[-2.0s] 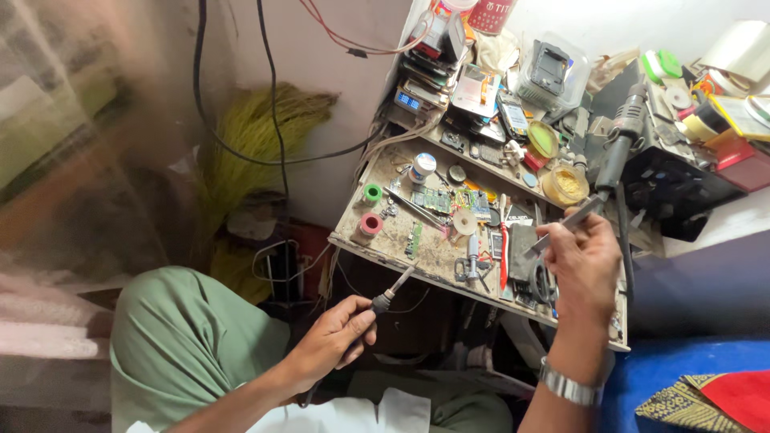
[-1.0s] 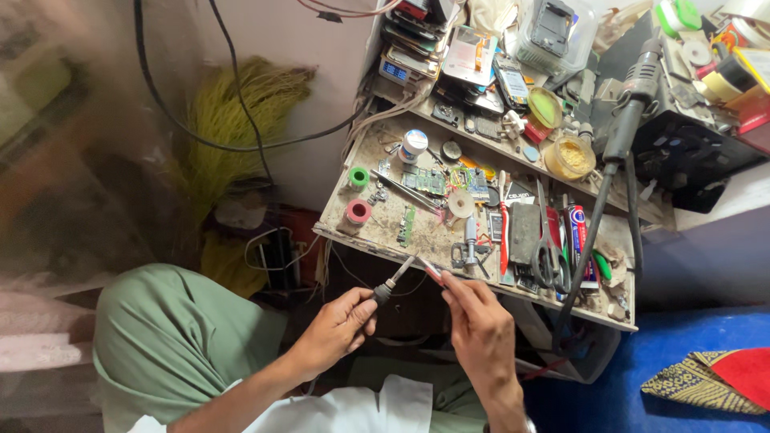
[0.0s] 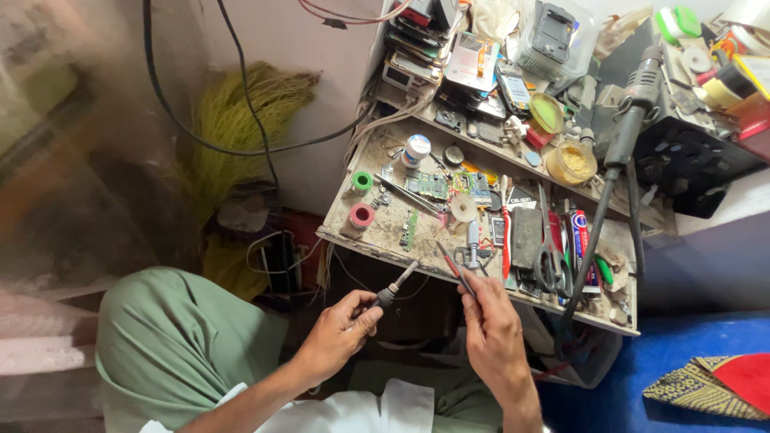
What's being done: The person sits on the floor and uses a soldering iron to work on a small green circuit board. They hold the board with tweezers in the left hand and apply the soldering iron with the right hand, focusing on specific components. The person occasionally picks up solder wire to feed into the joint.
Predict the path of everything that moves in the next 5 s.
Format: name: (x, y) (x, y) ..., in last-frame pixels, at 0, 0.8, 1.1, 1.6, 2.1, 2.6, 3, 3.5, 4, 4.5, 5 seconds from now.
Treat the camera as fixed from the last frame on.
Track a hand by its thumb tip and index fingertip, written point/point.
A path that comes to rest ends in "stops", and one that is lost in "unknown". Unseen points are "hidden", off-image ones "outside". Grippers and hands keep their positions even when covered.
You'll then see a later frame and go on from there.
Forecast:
blue-handled soldering iron: (373, 309) (374, 309) (374, 310) (362, 298) (367, 311) (353, 306) (353, 314) (355, 311) (375, 327) (384, 333) (396, 323)
flat metal file: (461, 277) (468, 297) (468, 301) (434, 328) (419, 343) (417, 345) (506, 276) (492, 247) stops
left hand: (380, 313)/(382, 307) (385, 315)/(383, 310) (383, 314)/(385, 312) (384, 312)/(388, 305) (389, 319)/(396, 317) (373, 311)/(370, 318) (370, 319)/(359, 329) (368, 324)/(358, 282) (367, 354)/(350, 275) (371, 360)/(365, 306) (374, 362)/(358, 290)
right hand: (469, 292)/(467, 267) (472, 304)/(461, 296) (470, 302)/(464, 314) (439, 329)/(440, 337) (424, 347)/(420, 354) (421, 348)/(419, 356) (500, 293)/(508, 273) (459, 271)/(468, 257) (380, 353)/(370, 323) (386, 358)/(380, 334) (396, 349)/(389, 317)

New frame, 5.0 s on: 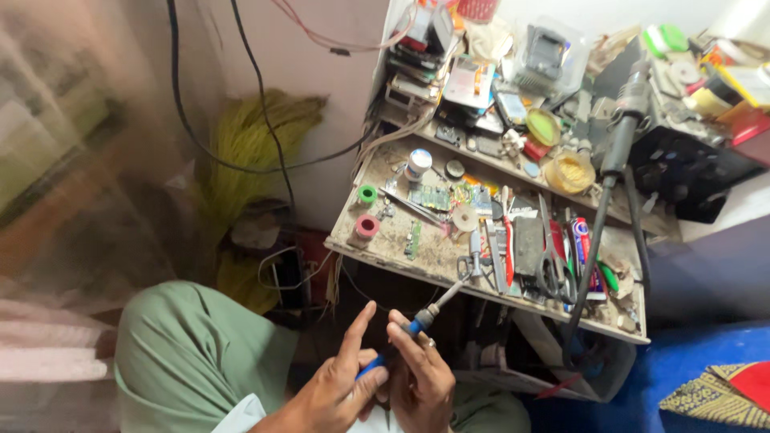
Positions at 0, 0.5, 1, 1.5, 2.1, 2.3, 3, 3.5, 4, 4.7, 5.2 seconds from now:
blue-handled soldering iron: (404, 334) (407, 338) (417, 342) (403, 329) (503, 317) (490, 295) (454, 310) (474, 296) (478, 297) (478, 309) (477, 308)
left hand: (382, 373)/(367, 302) (383, 373)/(374, 307) (393, 386)/(378, 317) (383, 378)/(360, 307) (397, 324)/(403, 289) (413, 275)/(412, 255) (414, 287)/(408, 268) (419, 275)/(415, 258) (413, 269)/(413, 256) (412, 281)/(413, 267) (413, 279)/(414, 266)
right hand: (405, 360)/(396, 328) (403, 353)/(376, 345) (428, 343)/(405, 334) (412, 356)/(439, 325) (512, 331)/(510, 299) (485, 282)/(489, 272) (448, 301)/(452, 287) (468, 288)/(469, 274) (474, 284)/(472, 275) (477, 296)/(475, 285) (474, 296)/(474, 284)

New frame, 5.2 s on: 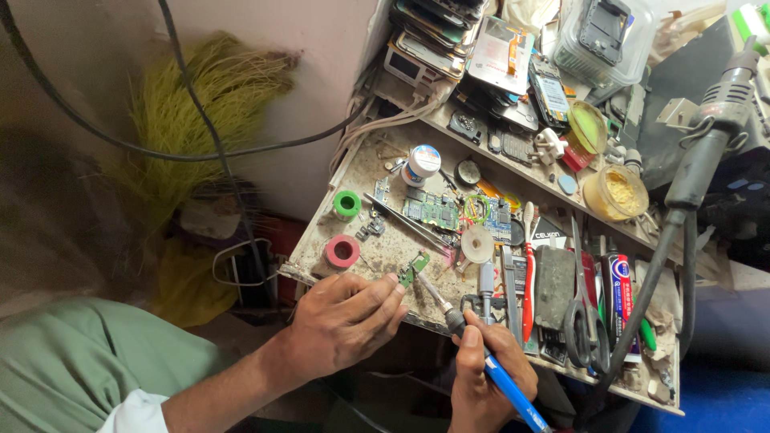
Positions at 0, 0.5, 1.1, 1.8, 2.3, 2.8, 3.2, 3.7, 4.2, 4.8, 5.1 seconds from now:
blue-handled soldering iron: (474, 343) (475, 342) (474, 343) (477, 343) (478, 345) (485, 389) (492, 421) (502, 333) (480, 338) (470, 352) (472, 352)
small green circuit board: (413, 269) (414, 269) (414, 269) (414, 268) (414, 267) (414, 265) (416, 258) (419, 251) (415, 260) (412, 268) (412, 268)
left hand: (400, 306)/(403, 291) (401, 308)/(403, 290) (400, 305)/(403, 289) (400, 305)/(402, 290) (399, 306)/(403, 290) (401, 302)/(403, 287) (404, 293)/(407, 275) (407, 283)/(408, 265) (400, 301)/(404, 282) (396, 304)/(398, 291) (396, 304)/(400, 290)
right hand: (471, 328)/(473, 311) (475, 326)/(474, 310) (473, 326)/(472, 310) (476, 324)/(474, 310) (477, 326)/(474, 311) (485, 371)/(486, 354) (489, 400)/(498, 389) (496, 318)/(496, 303) (476, 323)/(477, 311) (465, 338)/(469, 323) (466, 335)/(470, 319)

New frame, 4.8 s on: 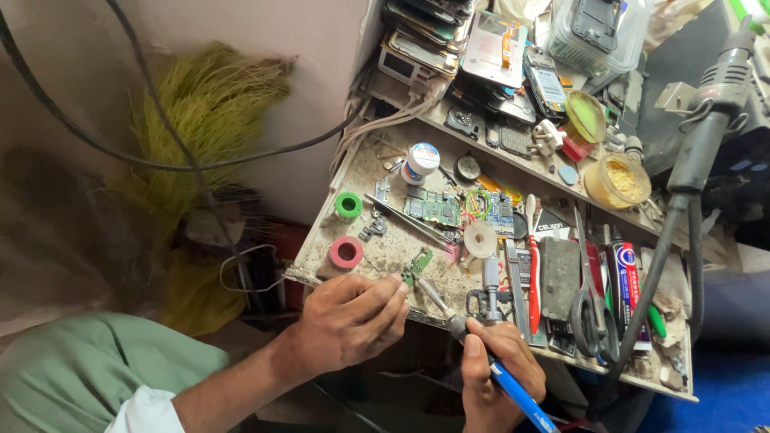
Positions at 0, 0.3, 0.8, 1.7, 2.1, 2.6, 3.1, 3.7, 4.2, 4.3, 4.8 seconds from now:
blue-handled soldering iron: (479, 348) (481, 347) (479, 340) (477, 335) stops
right hand: (473, 334)/(476, 319) (474, 331)/(477, 315) (473, 323)/(475, 310) (472, 316)/(472, 304) stops

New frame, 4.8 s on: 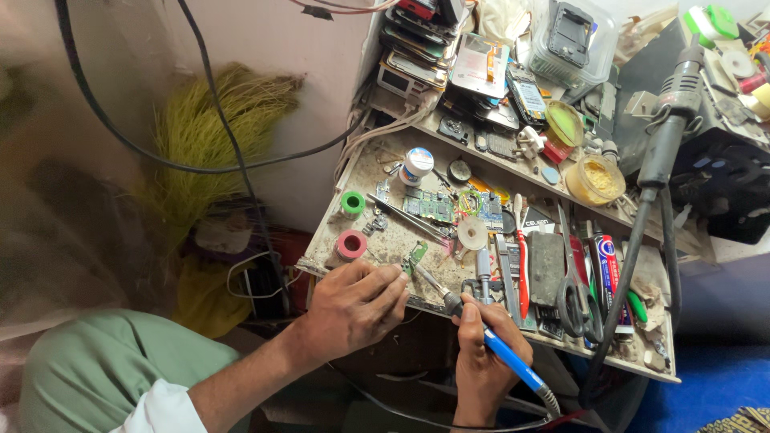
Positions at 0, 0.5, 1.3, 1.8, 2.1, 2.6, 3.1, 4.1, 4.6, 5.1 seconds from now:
blue-handled soldering iron: (473, 325) (473, 323) (475, 320) (474, 320) (474, 317) (477, 299) (477, 301) (472, 315) (469, 319) (462, 318)
left hand: (404, 293)/(405, 278) (404, 293)/(405, 278) (402, 293)/(406, 278) (405, 291)/(408, 276) (405, 289)/(407, 274) (406, 288)/(406, 268) (396, 286)/(400, 260) (389, 294)/(395, 268) stops
right hand: (470, 305)/(470, 295) (471, 304)/(469, 295) (473, 301)/(468, 294) (472, 300)/(468, 293) (473, 298)/(468, 292) (476, 283)/(473, 275) (476, 284)/(472, 277) (471, 295)/(467, 288) (468, 300)/(464, 293) (458, 301)/(457, 294)

